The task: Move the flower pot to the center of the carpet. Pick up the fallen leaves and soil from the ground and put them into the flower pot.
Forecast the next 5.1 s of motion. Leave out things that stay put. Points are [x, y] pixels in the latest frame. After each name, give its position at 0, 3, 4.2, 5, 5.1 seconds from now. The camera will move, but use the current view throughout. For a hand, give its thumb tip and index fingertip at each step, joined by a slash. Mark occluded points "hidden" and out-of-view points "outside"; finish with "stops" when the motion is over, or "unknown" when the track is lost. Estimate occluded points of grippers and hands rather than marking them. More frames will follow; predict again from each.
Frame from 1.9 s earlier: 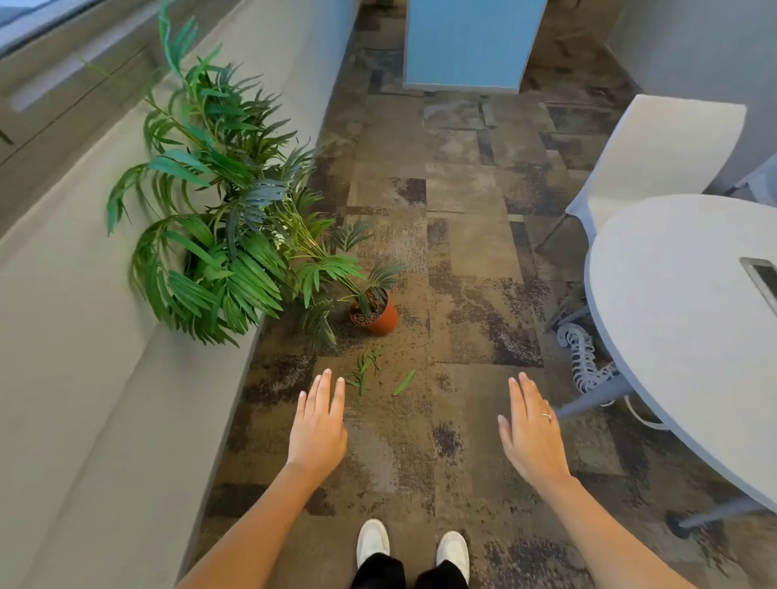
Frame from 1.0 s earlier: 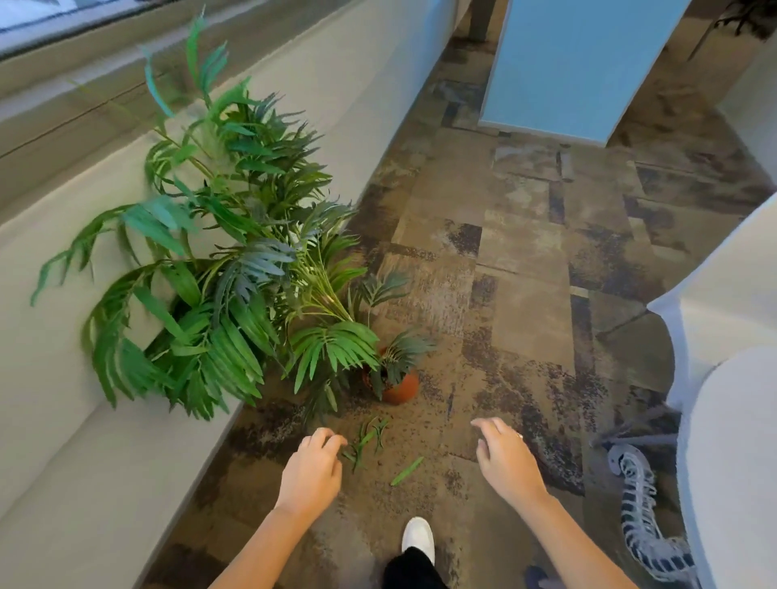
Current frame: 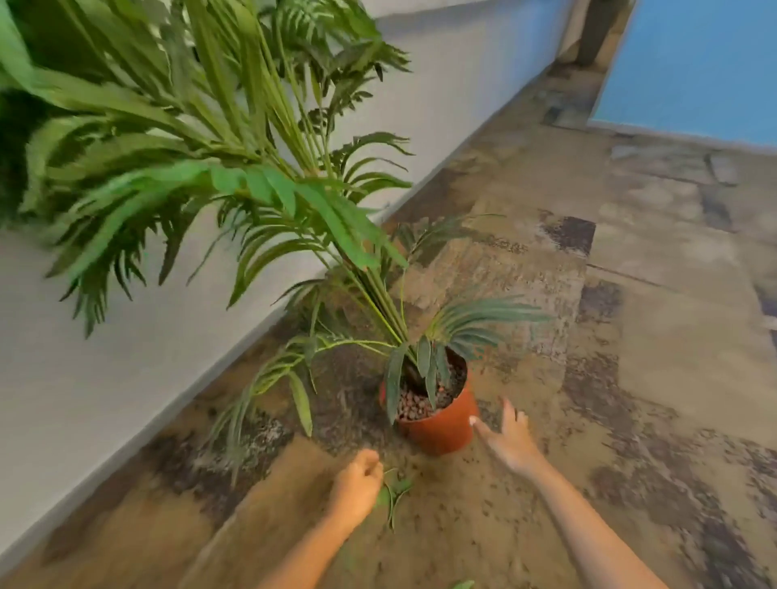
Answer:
palm plant in orange pot: [431, 404] [321, 382] [327, 392] stops
bunch of loose green leaves: [393, 493] [393, 493] [364, 523] [364, 455] [362, 460]
left hand: [378, 462]/[379, 456] [304, 386]/[292, 367] [341, 540]/[351, 525] [362, 464]/[376, 461] [368, 464]/[378, 459]
right hand: [467, 410]/[502, 394] [358, 387]/[358, 376] [398, 500]/[371, 490] [371, 478]/[371, 473] [368, 479]/[367, 478]

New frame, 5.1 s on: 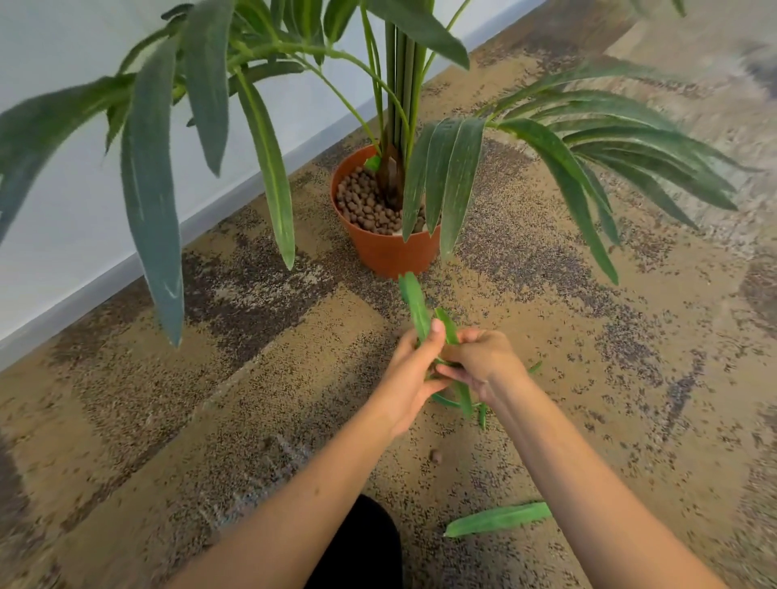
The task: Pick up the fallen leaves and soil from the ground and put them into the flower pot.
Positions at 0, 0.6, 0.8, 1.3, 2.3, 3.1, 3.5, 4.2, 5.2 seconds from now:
bunch of loose green leaves: [427, 325] [381, 310] [342, 233] [376, 180] [385, 202] [386, 213] stops
short green leaf: [533, 368] [533, 368] [533, 368] [533, 368] [533, 368] [509, 381] [497, 388] [426, 374] [461, 419]
left hand: [443, 325]/[454, 326] [391, 313]/[395, 304] [352, 245]/[353, 237] [392, 157]/[399, 167] [384, 215]/[380, 232] [385, 367]/[405, 357] [382, 378]/[403, 375] [412, 329]/[443, 338] [388, 182]/[387, 178]
right hand: [435, 348]/[433, 347] [455, 330]/[450, 323] [484, 363]/[485, 344] [473, 394]/[479, 362] [472, 395]/[478, 363] [506, 386]/[507, 380] [478, 384]/[473, 386] [399, 351]/[399, 330] [463, 386]/[469, 370]

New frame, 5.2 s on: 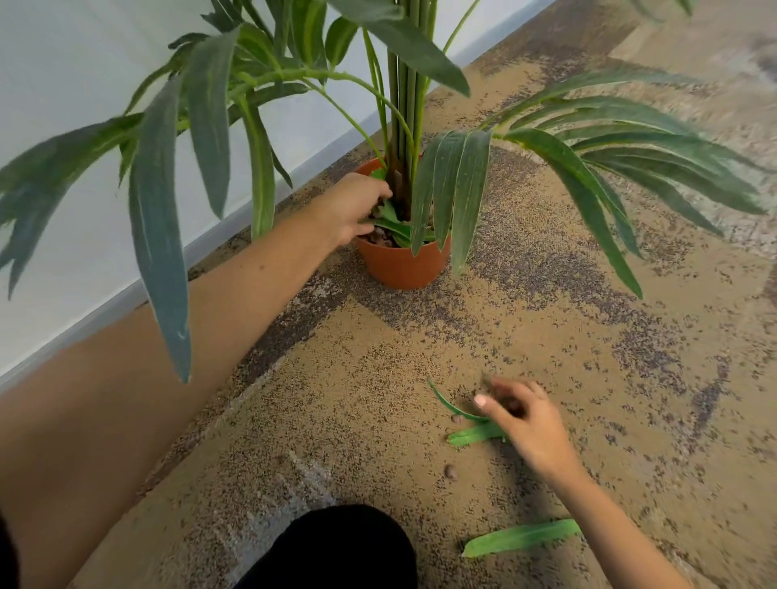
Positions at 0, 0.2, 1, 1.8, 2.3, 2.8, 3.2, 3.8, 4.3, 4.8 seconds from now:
long broad green leaf: [521, 537] [521, 537] [521, 537] [521, 537] [521, 537] [521, 537] [521, 537] [521, 537] [521, 537] [495, 542]
thin curved green leaf: [452, 406] [452, 406] [451, 392] [395, 202] [380, 214] [380, 213] hidden hidden hidden hidden
short green leaf: [476, 434] [473, 430] [493, 445] [405, 235] [365, 186] [389, 227] [386, 249] stops
brown clay pebble: [449, 471] [449, 471] [449, 471] [449, 471] [449, 471] [449, 471] [449, 471] [444, 448] [396, 448] [362, 426]
left hand: [394, 195]/[393, 191] [378, 229]/[388, 212] [437, 385]/[453, 375] [394, 201]/[397, 213] [376, 221]/[366, 215] [363, 211]/[366, 204] [423, 444]/[425, 425] [443, 439]/[453, 452] [410, 413]/[416, 436] [380, 395]/[387, 413]
right hand: [477, 399]/[482, 381] [480, 425]/[483, 389] [468, 409]/[472, 403] [473, 389]/[475, 391] [472, 409]/[474, 412] [475, 414]/[475, 416] [502, 439]/[491, 457] [450, 450]/[449, 443] [509, 473]/[497, 442] [520, 573]/[502, 517]

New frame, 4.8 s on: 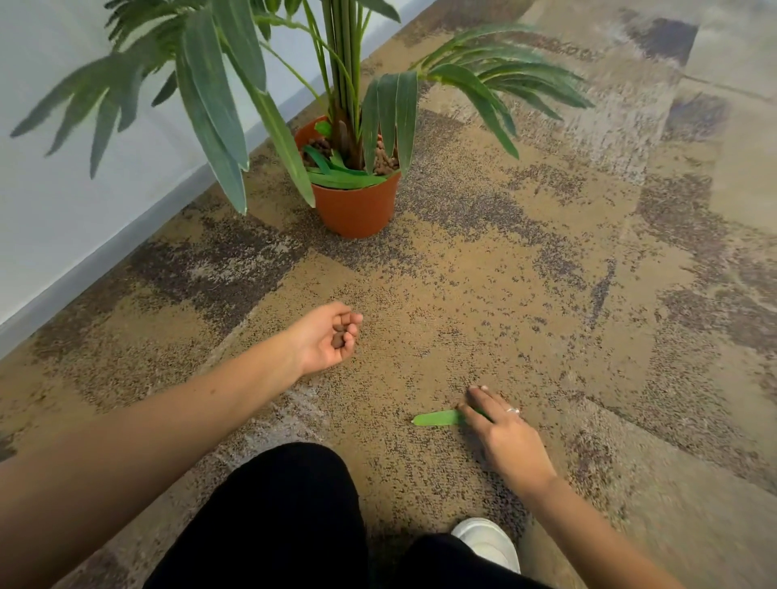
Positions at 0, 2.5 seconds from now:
left hand: [350, 313]/[359, 323] [369, 168]/[378, 175]
right hand: [478, 433]/[460, 397] [437, 349]/[448, 316]

